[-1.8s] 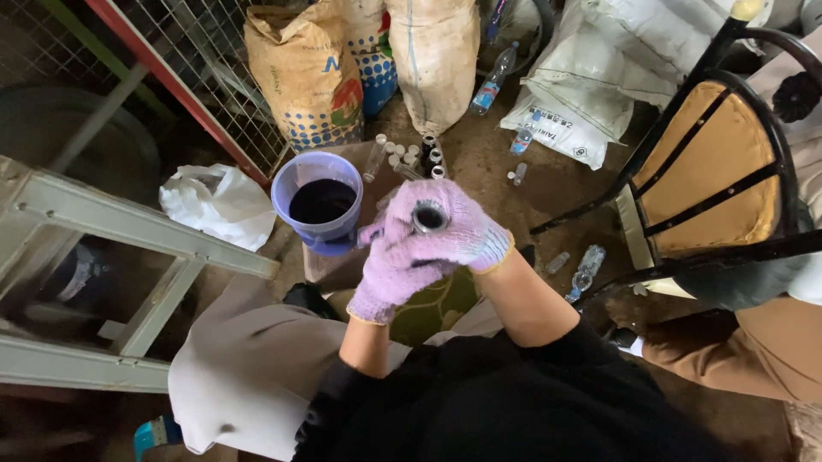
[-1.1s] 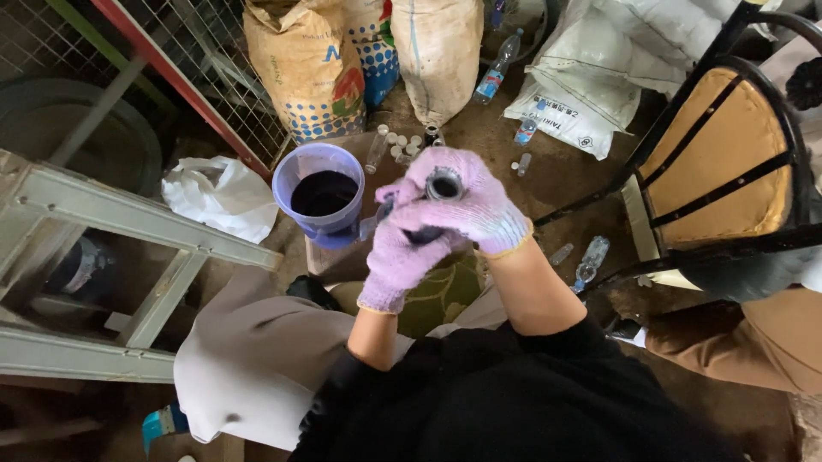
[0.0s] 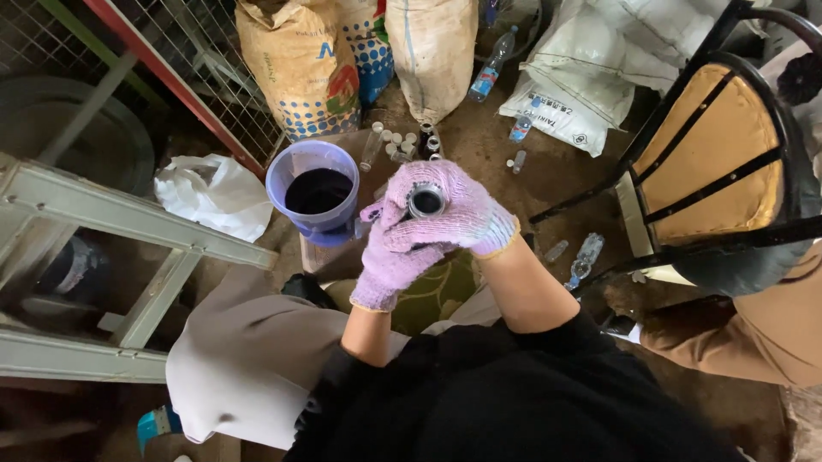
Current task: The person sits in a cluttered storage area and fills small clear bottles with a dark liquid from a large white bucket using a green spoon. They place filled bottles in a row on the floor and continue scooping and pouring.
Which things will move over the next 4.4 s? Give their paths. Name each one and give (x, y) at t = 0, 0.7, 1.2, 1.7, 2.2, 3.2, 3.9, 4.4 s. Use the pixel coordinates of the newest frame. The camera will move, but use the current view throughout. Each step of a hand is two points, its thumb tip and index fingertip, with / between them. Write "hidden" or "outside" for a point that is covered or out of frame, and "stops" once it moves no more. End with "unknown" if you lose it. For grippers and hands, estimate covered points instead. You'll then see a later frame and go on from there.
small clear bottle of dark liquid: (424, 209) (423, 231) (414, 211) (415, 209) (426, 236) (423, 234) (434, 200) (422, 220)
left hand: (432, 252)/(428, 230) (427, 255)/(421, 232) (441, 250)/(432, 220) (445, 255)/(435, 217) (445, 262)/(449, 234) (424, 245)/(425, 224) stops
right hand: (368, 252)/(378, 211) (384, 262)/(386, 240) (373, 245)/(383, 220) (371, 237)/(378, 204) (397, 282)/(394, 263) (402, 285)/(395, 265) (385, 209)/(390, 186) (381, 257)/(391, 228)

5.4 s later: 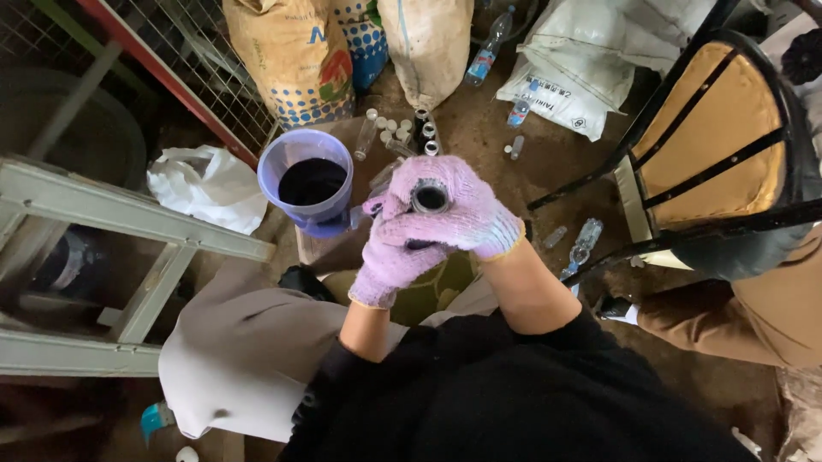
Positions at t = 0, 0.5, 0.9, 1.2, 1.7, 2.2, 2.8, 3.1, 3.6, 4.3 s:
small clear bottle of dark liquid: (428, 205) (428, 216) (416, 201) (419, 206) (427, 205) (427, 215) (419, 211) (423, 205) (476, 148) (470, 183)
left hand: (433, 253)/(422, 221) (454, 253)/(432, 202) (436, 242)/(430, 221) (442, 238)/(434, 216) (445, 229)/(441, 211) (436, 224)/(443, 210) (432, 211)/(454, 202) (421, 208)/(434, 203) (424, 214)/(411, 193) (420, 203)/(410, 198)
right hand: (374, 240)/(385, 208) (371, 269)/(379, 233) (365, 222)/(376, 194) (374, 241)/(387, 214) (381, 246)/(383, 214) (389, 257)/(395, 233) (383, 258)/(371, 198) (388, 237)/(384, 196) (440, 167)/(451, 134) (447, 186)/(464, 171)

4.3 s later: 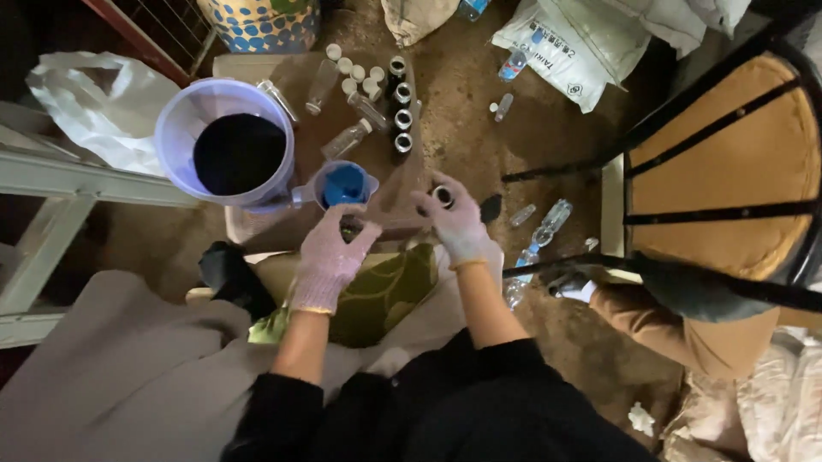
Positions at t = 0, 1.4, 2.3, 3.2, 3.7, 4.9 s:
small clear bottle of dark liquid: (441, 198) (412, 187) (409, 173) (409, 171) (405, 163) (405, 163)
left hand: (373, 225)/(361, 210) (379, 200)/(377, 195) (377, 202)/(373, 199) (376, 200)/(370, 198) (372, 198)/(365, 193) (270, 103)/(300, 51)
right hand: (411, 196)/(436, 176) (394, 198)/(416, 174) (392, 183)/(413, 165) (395, 184)/(415, 165) (396, 206)/(414, 182) (379, 219)/(383, 207)

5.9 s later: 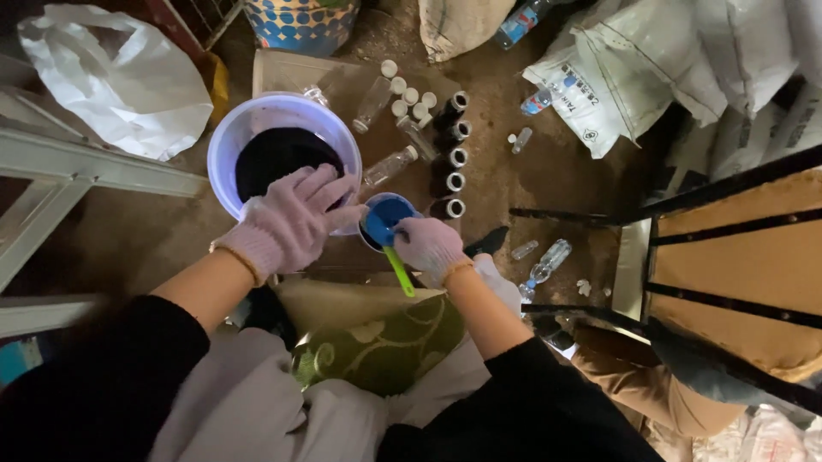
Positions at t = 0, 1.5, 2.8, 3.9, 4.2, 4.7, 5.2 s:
blue plastic funnel: (387, 219) (414, 179) (414, 198) stops
green plastic spoon: (397, 266) (397, 266) (395, 223) (315, 154) (310, 163) (311, 156) (304, 154)
left hand: (328, 230)/(343, 215) (332, 236)/(352, 213) (331, 238)/(351, 213) (274, 165)/(248, 120) (282, 173)/(246, 103) (283, 181)/(250, 105) (301, 214)/(253, 116)
right hand: (398, 238)/(394, 232) (404, 193)/(417, 184) (395, 235)/(406, 221) (300, 128)/(320, 137) (269, 154)/(293, 161) (273, 158)/(286, 145) (278, 157)/(289, 141)

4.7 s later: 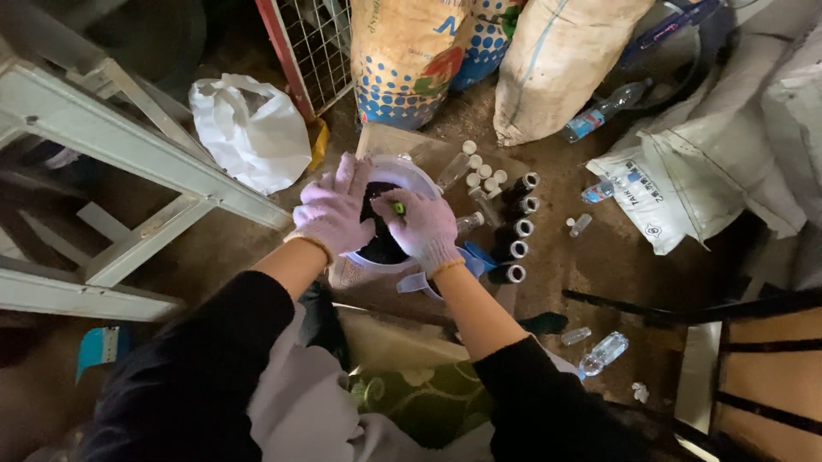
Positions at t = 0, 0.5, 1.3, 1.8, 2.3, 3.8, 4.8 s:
left hand: (374, 226)/(363, 164) (391, 253)/(366, 172) (356, 235)/(353, 197) (326, 195)/(311, 176) (325, 192)/(301, 180) (326, 191)/(301, 178) (332, 193)/(306, 177)
right hand: (374, 206)/(383, 198) (377, 206)/(385, 195) (381, 205)/(387, 196) (386, 196)/(390, 195) (443, 167)/(442, 166) (377, 214)/(391, 215) (371, 221)/(390, 225)

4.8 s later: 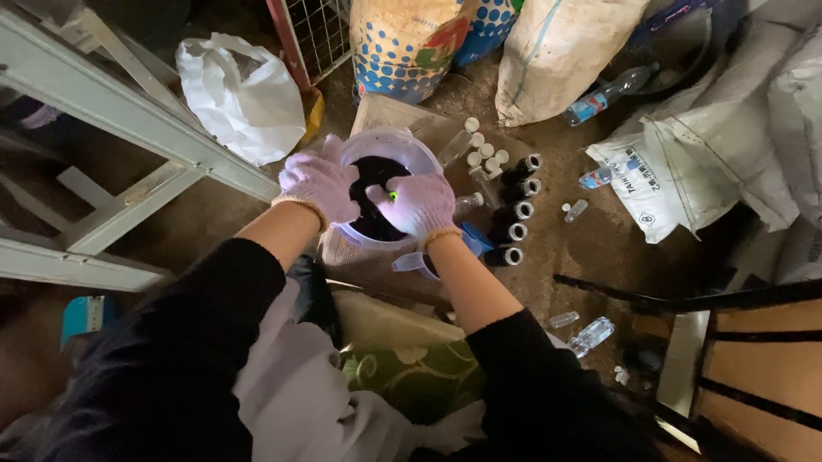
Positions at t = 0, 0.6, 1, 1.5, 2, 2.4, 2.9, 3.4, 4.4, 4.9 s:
left hand: (330, 163)/(303, 144) (334, 166)/(306, 146) (333, 170)/(304, 147) (337, 170)/(308, 145) (339, 178)/(310, 150) (344, 179)/(315, 149) (343, 186)/(315, 153) (346, 192)/(318, 155) (350, 202)/(322, 160) (359, 200)/(353, 157)
right hand: (373, 193)/(391, 198) (379, 181)/(400, 201) (383, 189)/(397, 199) (379, 186)/(400, 205) (381, 176)/(401, 196) (377, 183)/(400, 201) stops

